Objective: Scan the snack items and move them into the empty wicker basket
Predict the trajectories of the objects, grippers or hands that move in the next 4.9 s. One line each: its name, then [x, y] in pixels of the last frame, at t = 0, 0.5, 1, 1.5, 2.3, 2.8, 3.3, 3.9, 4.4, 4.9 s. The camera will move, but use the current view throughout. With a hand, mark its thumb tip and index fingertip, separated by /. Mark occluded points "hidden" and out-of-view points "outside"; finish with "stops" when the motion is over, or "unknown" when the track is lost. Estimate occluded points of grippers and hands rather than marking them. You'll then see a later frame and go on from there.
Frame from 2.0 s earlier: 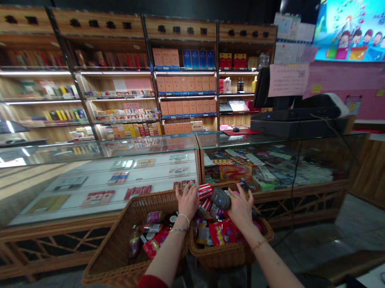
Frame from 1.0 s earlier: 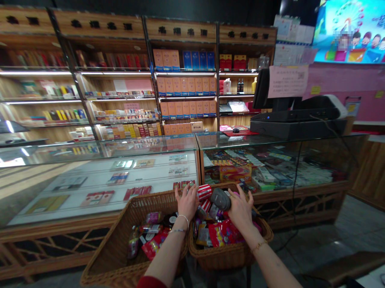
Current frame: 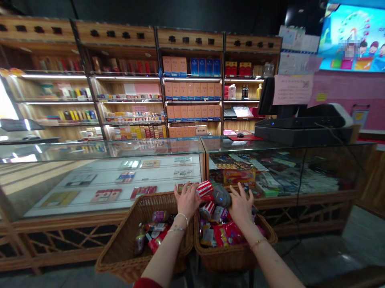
gray barcode scanner: [222, 197] [212, 197] [209, 200] [211, 201] [230, 198] [230, 203] stops
red-and-white striped snack cup: [205, 190] [192, 191] [180, 193] [182, 214] stops
long white snack packet: hidden hidden hidden hidden hidden hidden hidden [213, 196] [212, 204] [208, 218]
left hand: [199, 197]/[200, 186] [186, 200]/[186, 188] [173, 205]/[172, 191] [176, 203]/[165, 188] [199, 201]/[189, 185] [203, 203]/[200, 198] [202, 198]/[204, 198] [209, 186]/[209, 188] [209, 195]/[210, 196] [204, 220]/[201, 224]
right hand: [232, 202]/[226, 197] [223, 203]/[217, 198] [219, 204]/[213, 200] [222, 205]/[216, 201] [239, 204]/[234, 198] [239, 209]/[233, 199] stops

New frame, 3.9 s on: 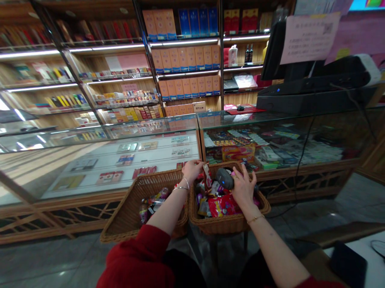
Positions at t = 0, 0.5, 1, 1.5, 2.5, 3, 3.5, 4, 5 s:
gray barcode scanner: [226, 178] [227, 178] [226, 178] [226, 180] [222, 176] [216, 179] stops
long white snack packet: [207, 174] [206, 181] [201, 194] [204, 189] [204, 166] [207, 168] stops
left hand: [202, 165]/[203, 166] [202, 173]/[204, 173] [197, 196]/[195, 199] [201, 199]/[201, 198] [194, 173]/[197, 164] [198, 176]/[200, 165] [198, 177]/[199, 160] stops
right hand: [235, 184]/[230, 175] [235, 183]/[230, 175] [234, 183]/[230, 175] [233, 183]/[230, 176] [231, 180]/[226, 174] [226, 182]/[221, 178] stops

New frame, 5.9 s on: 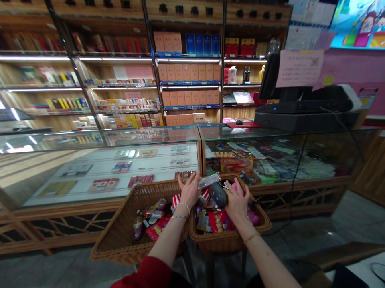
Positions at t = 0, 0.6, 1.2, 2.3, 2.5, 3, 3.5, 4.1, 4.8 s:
gray barcode scanner: [218, 195] [218, 194] [213, 192] [202, 196] [203, 196] [216, 187] [226, 187] stops
long white snack packet: [209, 180] [205, 179] [189, 184] [154, 223] [153, 226] stops
left hand: [198, 188]/[199, 171] [194, 187]/[195, 169] [182, 192]/[180, 174] [149, 209]/[146, 189] [155, 205]/[146, 187] [178, 194]/[169, 178] [199, 187]/[198, 179] [199, 181]/[200, 183] [200, 188]/[200, 186]
right hand: [228, 197]/[222, 190] [228, 197]/[222, 190] [221, 194]/[216, 189] [211, 197]/[207, 192] [212, 198]/[208, 192] [225, 191]/[219, 186] [234, 192]/[230, 185] [233, 192]/[227, 184] [232, 193]/[227, 185]

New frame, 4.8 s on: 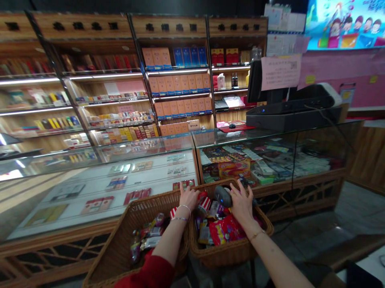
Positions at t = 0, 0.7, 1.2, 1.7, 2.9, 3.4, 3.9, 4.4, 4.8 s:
gray barcode scanner: [223, 196] [220, 196] [214, 200] [214, 204] [215, 202] [216, 201] [214, 200] [205, 198] [199, 202]
small red snack packet: [202, 195] [202, 190] [203, 191] [204, 191] [205, 191] [205, 190] [203, 190] [193, 192] [181, 196]
left hand: [199, 197]/[199, 195] [197, 197]/[197, 191] [197, 199]/[198, 191] [198, 199]/[198, 191] [197, 199]/[198, 190] [198, 200]/[199, 190] [195, 198]/[196, 189] [183, 201]/[185, 191] [169, 206]/[173, 195]
right hand: [232, 199]/[226, 192] [229, 200]/[223, 191] [225, 203]/[217, 197] [225, 206]/[217, 201] [226, 205]/[218, 198] [226, 205]/[219, 197] [224, 203]/[217, 195] [215, 201]/[209, 194] [208, 205]/[202, 197]

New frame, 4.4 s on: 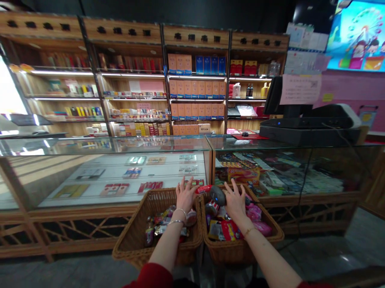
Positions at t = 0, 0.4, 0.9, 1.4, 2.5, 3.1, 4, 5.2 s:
gray barcode scanner: [218, 195] [212, 198] [211, 198] [212, 197] [238, 195] stops
small red snack packet: [204, 189] [193, 191] [177, 191] hidden [161, 212] stops
red-and-white striped snack cup: [212, 207] [212, 207] [212, 207] [212, 207] [212, 207] [212, 207] [222, 204] [222, 193]
left hand: [197, 194]/[199, 186] [184, 197]/[188, 188] [168, 198]/[170, 188] [172, 196]/[170, 186] [218, 196]/[214, 182] [220, 207]/[212, 196] [217, 210]/[219, 197] [215, 196]/[220, 186]
right hand: [227, 199]/[222, 192] [221, 201]/[216, 194] [221, 203]/[215, 196] [221, 201]/[216, 195] [247, 199]/[242, 192] stops

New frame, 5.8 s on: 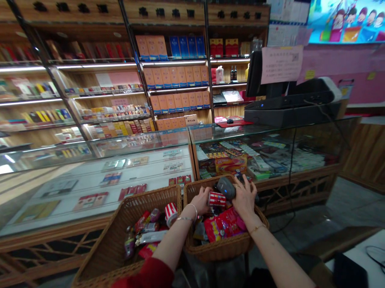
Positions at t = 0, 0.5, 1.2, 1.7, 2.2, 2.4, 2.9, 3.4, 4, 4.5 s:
gray barcode scanner: [226, 188] [226, 188] [225, 189] [216, 191] stops
red-and-white striped snack cup: [217, 199] [217, 201] [199, 184] stops
left hand: [209, 208]/[211, 192] [210, 211]/[210, 194] [190, 192]/[193, 178] stops
right hand: [236, 193]/[231, 186] [236, 193]/[231, 187] [235, 194]/[229, 188] [225, 194]/[219, 189] [225, 194]/[219, 190] [225, 194]/[219, 189] [224, 194]/[218, 190] [225, 195]/[219, 190] [225, 195]/[220, 187] [226, 193]/[220, 184]

